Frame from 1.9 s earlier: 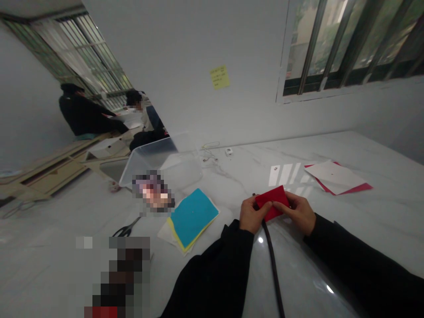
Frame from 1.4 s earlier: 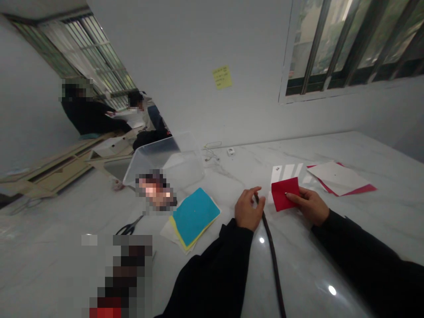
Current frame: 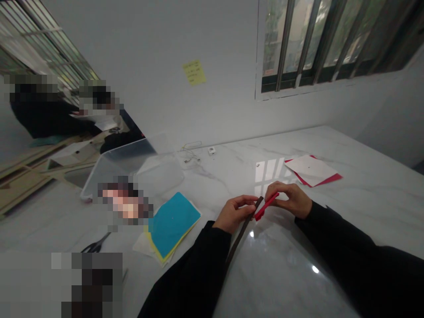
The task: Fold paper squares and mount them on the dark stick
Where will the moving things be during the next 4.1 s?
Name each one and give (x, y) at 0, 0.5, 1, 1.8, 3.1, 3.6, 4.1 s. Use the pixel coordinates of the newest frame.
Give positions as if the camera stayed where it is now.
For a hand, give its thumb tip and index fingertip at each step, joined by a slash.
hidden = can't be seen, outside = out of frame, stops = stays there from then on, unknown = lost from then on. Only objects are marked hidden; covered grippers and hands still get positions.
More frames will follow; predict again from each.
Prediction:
red paper square: (266, 206) (264, 209) (265, 209) (267, 182) (263, 182) (262, 177) (260, 177)
long dark stick: (234, 247) (236, 250) (238, 252) (237, 235) (236, 238) (237, 235) (237, 234)
small metal pin: hidden hidden hidden (267, 182) (265, 182) (262, 177) (260, 176)
left hand: (258, 209)/(258, 200) (259, 211)/(260, 203) (260, 216)/(259, 209) (254, 207)/(254, 200) (253, 207)/(253, 199) (251, 203)/(250, 196) (250, 202)/(249, 195)
right hand: (268, 203)/(267, 202) (268, 207)/(267, 204) (267, 209)/(262, 206) (277, 183)/(276, 173) (273, 187)/(276, 170) (271, 193)/(270, 194) (272, 189)/(270, 185)

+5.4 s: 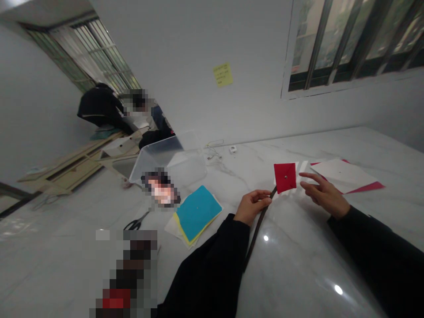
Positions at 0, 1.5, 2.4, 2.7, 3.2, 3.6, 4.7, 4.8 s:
red paper square: (286, 178) (279, 172) (280, 173) (285, 176) (283, 175) stops
small metal pin: (286, 178) (279, 172) (281, 173) (286, 176) (283, 175) stops
right hand: (300, 183)/(297, 178) (298, 185)/(297, 182) (285, 210)/(279, 214) (301, 185)/(299, 177) (295, 190)/(292, 194) (295, 198)/(290, 199) (302, 184)/(298, 186) (307, 178)/(305, 175)

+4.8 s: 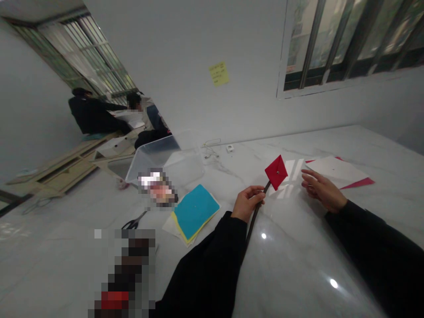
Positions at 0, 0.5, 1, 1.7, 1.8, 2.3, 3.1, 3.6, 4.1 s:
right hand: (302, 175)/(300, 173) (288, 201)/(300, 216) (295, 182)/(300, 172) (299, 185)/(299, 175) (294, 206)/(287, 204) (299, 186)/(297, 177) (296, 218)/(285, 218) (299, 184)/(300, 173) (299, 182)/(302, 164)

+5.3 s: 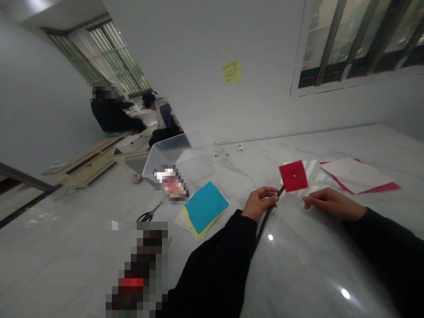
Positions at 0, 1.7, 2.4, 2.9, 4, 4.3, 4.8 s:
red paper square: (293, 177) (294, 176) (296, 175) (289, 166) (277, 190) (274, 189) (277, 192)
long dark stick: (264, 224) (263, 225) (265, 223) (268, 219) (289, 260) stops
small metal pin: (294, 176) (294, 176) (296, 175) (290, 165) (277, 188) (274, 188) (276, 192)
left hand: (281, 199)/(279, 193) (280, 198)/(278, 193) (281, 199)/(279, 192) (278, 193)/(280, 187) (276, 190)/(277, 189) (273, 189)/(273, 188) (279, 193)/(276, 188)

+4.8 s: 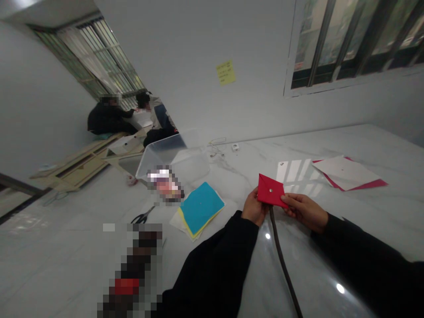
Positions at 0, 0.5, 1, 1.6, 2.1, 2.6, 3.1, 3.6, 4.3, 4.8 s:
red paper square: (271, 191) (277, 187) (273, 192) (273, 193) (276, 195) (278, 197) (263, 184) (265, 185) (266, 186) (269, 185)
long dark stick: (280, 255) (298, 251) stops
small metal pin: (270, 191) (277, 185) (273, 191) (273, 193) (282, 195) (291, 197) (288, 173) (287, 170) (285, 165) (285, 165)
left hand: (273, 192)/(271, 188) (262, 187)/(261, 183) (273, 190)/(273, 187) (273, 191)/(271, 187) (278, 195)/(275, 190) (277, 194)/(275, 193) (257, 186)/(254, 182) (256, 188)/(251, 183) (260, 189)/(259, 182) (256, 184)/(260, 189)
right hand: (281, 197)/(283, 205) (286, 193)/(288, 200) (283, 199)/(288, 206) (283, 200)/(287, 204) (283, 202)/(280, 196) (283, 200)/(283, 200) (292, 175)/(290, 176) (284, 177)/(282, 167) (275, 182)/(274, 183) (278, 181)/(279, 180)

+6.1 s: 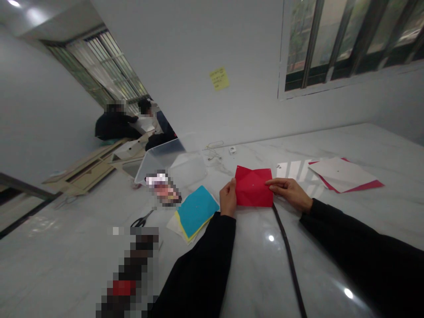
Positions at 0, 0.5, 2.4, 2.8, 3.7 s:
red paper square: (254, 186) (253, 189) (200, 211) stops
left hand: (235, 180)/(241, 184) (242, 181)/(247, 180) (177, 183)/(161, 173) (242, 183)/(245, 174) (245, 191)/(250, 191)
right hand: (270, 188)/(265, 184) (271, 189)/(266, 184) (270, 184)/(265, 182) (270, 185)/(265, 183) (333, 176)/(329, 173)

